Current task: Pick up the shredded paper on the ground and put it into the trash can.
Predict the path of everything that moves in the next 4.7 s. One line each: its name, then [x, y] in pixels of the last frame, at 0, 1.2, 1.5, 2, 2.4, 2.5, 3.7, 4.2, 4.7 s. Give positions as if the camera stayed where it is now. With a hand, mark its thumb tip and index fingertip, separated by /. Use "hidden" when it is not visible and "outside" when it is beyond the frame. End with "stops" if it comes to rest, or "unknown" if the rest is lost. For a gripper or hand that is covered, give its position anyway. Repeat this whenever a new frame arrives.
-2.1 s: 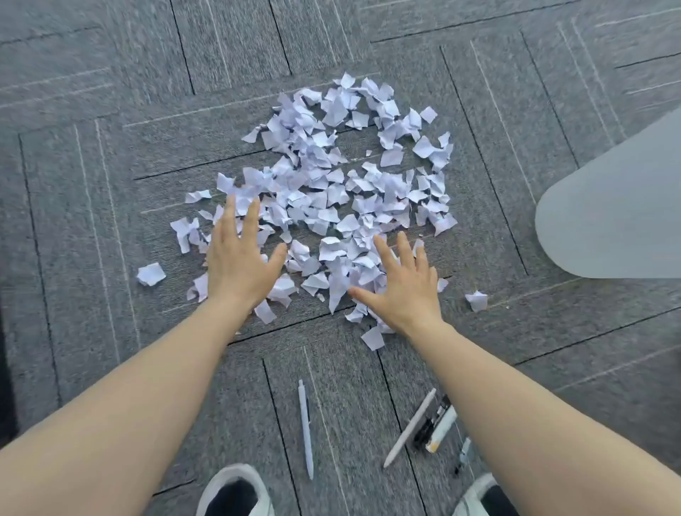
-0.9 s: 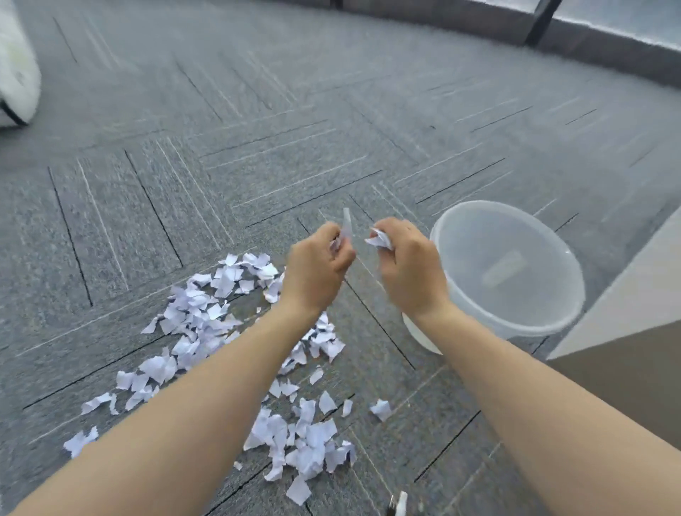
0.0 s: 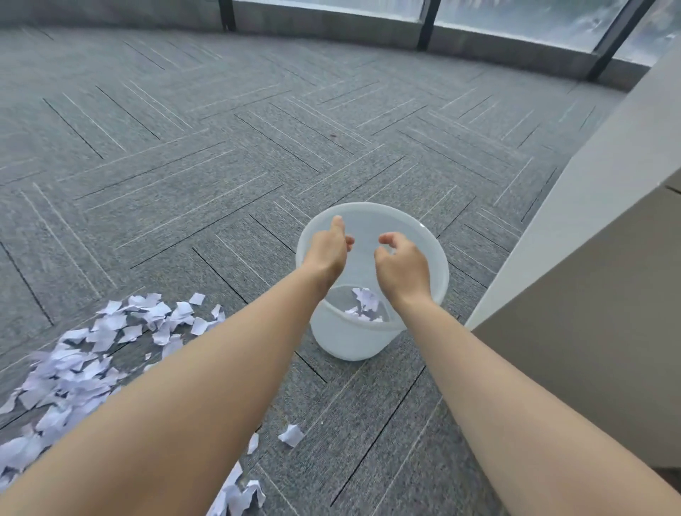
bunch of white paper scraps: hidden [129, 409] [137, 416] [215, 244] [371, 265] [374, 287] hidden hidden hidden
bunch of white paper scraps: hidden [185, 494] [185, 494] hidden hidden hidden [156, 474] [161, 444] [209, 293]
left hand: [335, 215]/[354, 241] [119, 415]/[94, 390] [117, 424]/[115, 422] [204, 251]/[194, 281] [367, 233]/[368, 243] [363, 232]/[365, 242] [163, 485]/[107, 456] [141, 457]/[140, 453] [185, 297]/[184, 317]
right hand: [383, 247]/[378, 237] [125, 445]/[130, 397] [159, 422]/[147, 417] [232, 236]/[244, 248] [378, 231]/[373, 223] [386, 232]/[381, 221] [161, 510]/[158, 451] [175, 440]/[167, 440] [235, 290]/[213, 281]

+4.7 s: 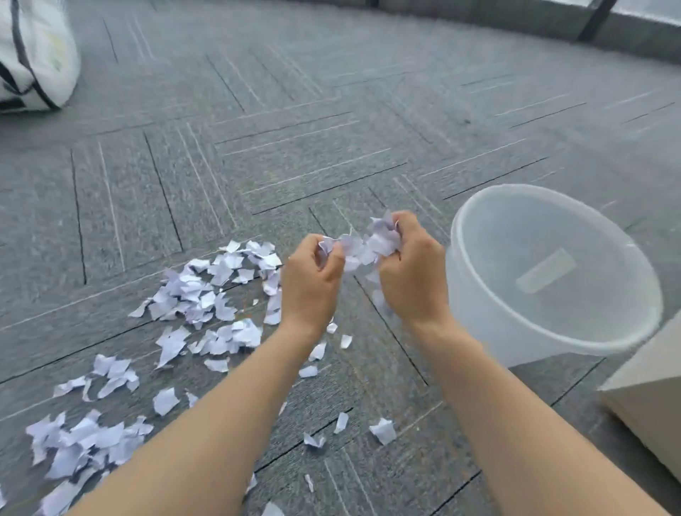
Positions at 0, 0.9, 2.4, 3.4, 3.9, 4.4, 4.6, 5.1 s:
bunch of white paper scraps: [364, 245] [539, 294] hidden hidden hidden hidden hidden hidden
bunch of white paper scraps: [186, 296] [186, 296] [224, 283] [498, 167] [528, 298] hidden hidden hidden
left hand: [340, 242]/[334, 264] [496, 174]/[510, 192] [212, 287]/[203, 280] [495, 167]/[485, 195] [573, 215]/[549, 245] [319, 266]/[317, 271] [264, 315]/[252, 283] [251, 289]/[212, 245]
right hand: [393, 249]/[377, 231] [558, 233]/[563, 210] [236, 296]/[237, 288] [535, 182]/[526, 195] [593, 246]/[570, 248] [349, 267]/[341, 269] [298, 334]/[310, 301] [254, 304]/[284, 264]

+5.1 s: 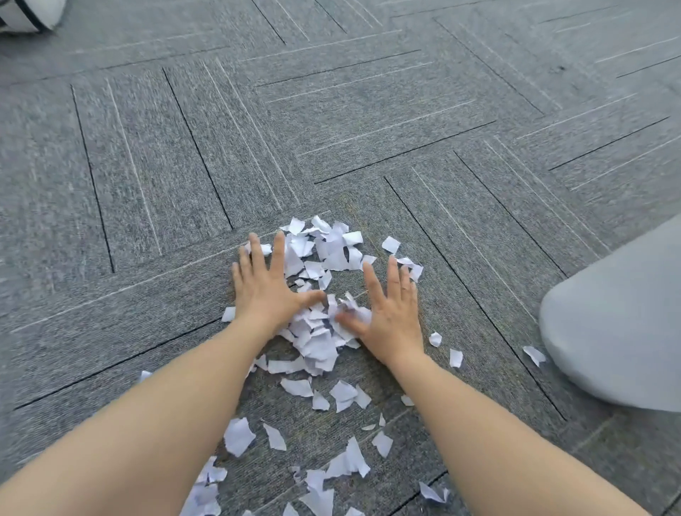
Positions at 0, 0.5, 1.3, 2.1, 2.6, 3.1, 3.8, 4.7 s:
bunch of white paper scraps: [319, 261] [313, 268] [331, 328] outside hidden hidden hidden hidden
bunch of white paper scraps: hidden hidden hidden hidden hidden [333, 353] [352, 342] [419, 317]
small bunch of white paper scraps: [534, 355] [534, 355] [534, 355] [534, 355] [534, 355] [534, 355] [530, 340] [449, 348]
left hand: [327, 291]/[274, 230] [304, 263]/[306, 254] [320, 330]/[309, 337] outside outside [355, 367]/[314, 306] [359, 352]/[358, 344] [421, 318]/[400, 306]
right hand: [335, 312]/[369, 259] [316, 282]/[314, 263] [353, 328]/[344, 321] outside outside [503, 385]/[501, 339] [515, 364]/[516, 348] [449, 351]/[452, 335]

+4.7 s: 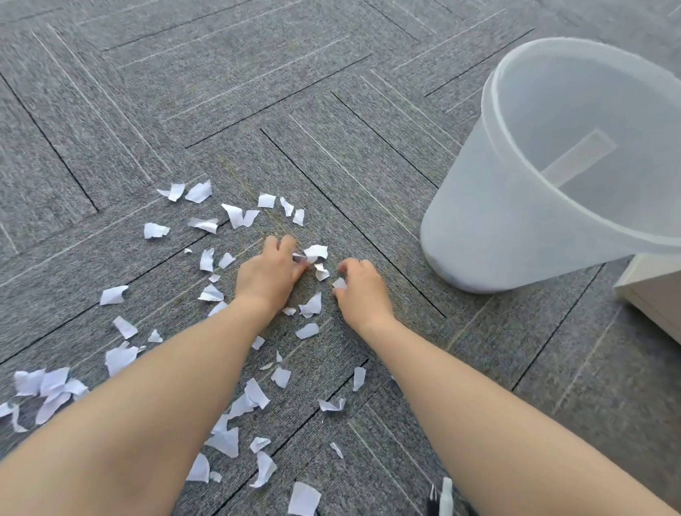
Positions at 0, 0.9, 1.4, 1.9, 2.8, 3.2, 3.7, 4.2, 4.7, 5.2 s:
bunch of white paper scraps: [303, 257] [217, 268] [286, 199] outside [671, 182] hidden hidden hidden hidden hidden
small bunch of white paper scraps: [342, 281] [313, 263] [357, 210] outside hidden hidden hidden hidden hidden hidden
bunch of white paper scraps: hidden hidden hidden hidden hidden hidden [220, 320] [220, 320] [220, 320] [241, 334]
left hand: [306, 257]/[287, 251] [243, 270]/[213, 266] [296, 192]/[292, 219] outside/[667, 19] [532, 20]/[545, 43] [308, 324]/[302, 278] [324, 309]/[316, 303] [313, 398]/[295, 347] [354, 403]/[361, 367] [231, 345]/[223, 357]
right hand: [337, 282]/[341, 268] [301, 263]/[317, 267] [345, 176]/[361, 194] outside outside [392, 289]/[391, 279] [379, 282]/[387, 286] [392, 388]/[402, 330] [417, 338]/[408, 337] [288, 356]/[289, 357]

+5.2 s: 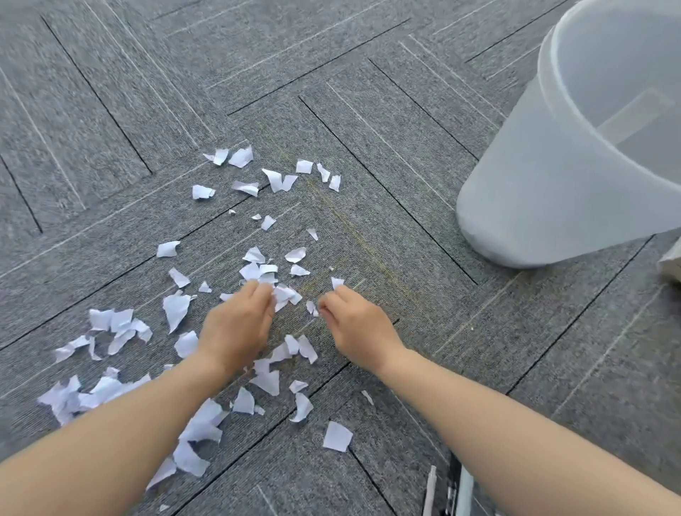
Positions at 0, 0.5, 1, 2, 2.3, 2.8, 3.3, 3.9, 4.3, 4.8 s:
bunch of white paper scraps: [279, 291] [287, 289] [283, 269] [670, 104] [660, 163] hidden hidden hidden hidden hidden
bunch of white paper scraps: [261, 178] [261, 178] [261, 178] [261, 178] [261, 178] [261, 178] [251, 176] [264, 165] [226, 182] [231, 194]
small bunch of white paper scraps: hidden hidden hidden hidden hidden [300, 158] [280, 180] [275, 171] [268, 152] [283, 170]
left hand: [273, 296]/[266, 307] [279, 292]/[266, 258] [269, 265]/[259, 276] outside/[678, 82] outside/[648, 22] [240, 192]/[227, 171] [253, 191]/[209, 141] [265, 169]/[261, 165] [226, 183]/[224, 189] [257, 201]/[240, 178]
right hand: [324, 309]/[325, 311] [278, 299]/[287, 246] [283, 261]/[292, 265] outside outside [295, 194]/[302, 165] [258, 190]/[286, 146] [282, 176]/[279, 177] [260, 156]/[260, 141] [281, 165]/[283, 168]

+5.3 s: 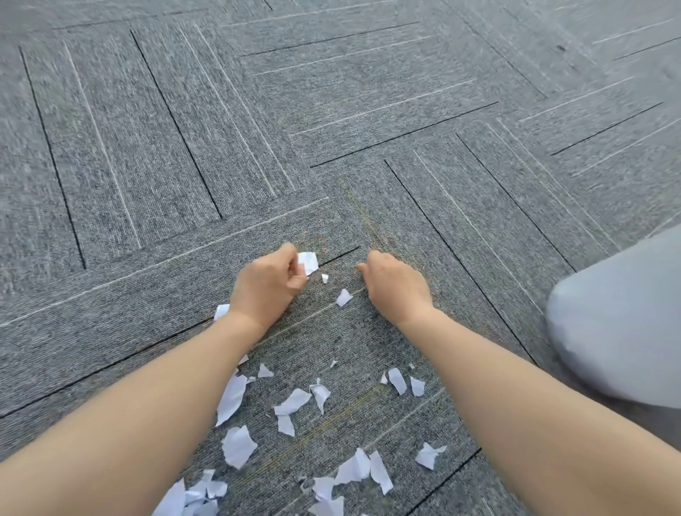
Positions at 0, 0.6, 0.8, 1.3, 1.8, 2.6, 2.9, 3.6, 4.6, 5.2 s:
bunch of white paper scraps: [303, 264] [291, 271] [266, 296] [237, 313] [223, 326] [623, 170] outside outside hidden hidden
small bunch of white paper scraps: [370, 268] [348, 293] [341, 280] [303, 283] [280, 270] outside outside outside hidden hidden
bunch of white paper scraps: hidden hidden hidden [246, 454] [246, 454] [246, 454] [246, 454] [246, 454] [246, 454] [204, 442]
left hand: [296, 264]/[292, 271] [313, 264]/[299, 276] [275, 294]/[262, 316] [266, 315]/[242, 324] [259, 344]/[223, 304] outside/[633, 209] outside outside [205, 455]/[137, 411] [208, 470]/[177, 410]
right hand: [362, 262]/[374, 273] [349, 292]/[354, 297] [352, 283]/[341, 273] [308, 280]/[311, 287] [259, 274]/[279, 259] outside outside outside [350, 440]/[365, 374] [213, 476]/[208, 378]

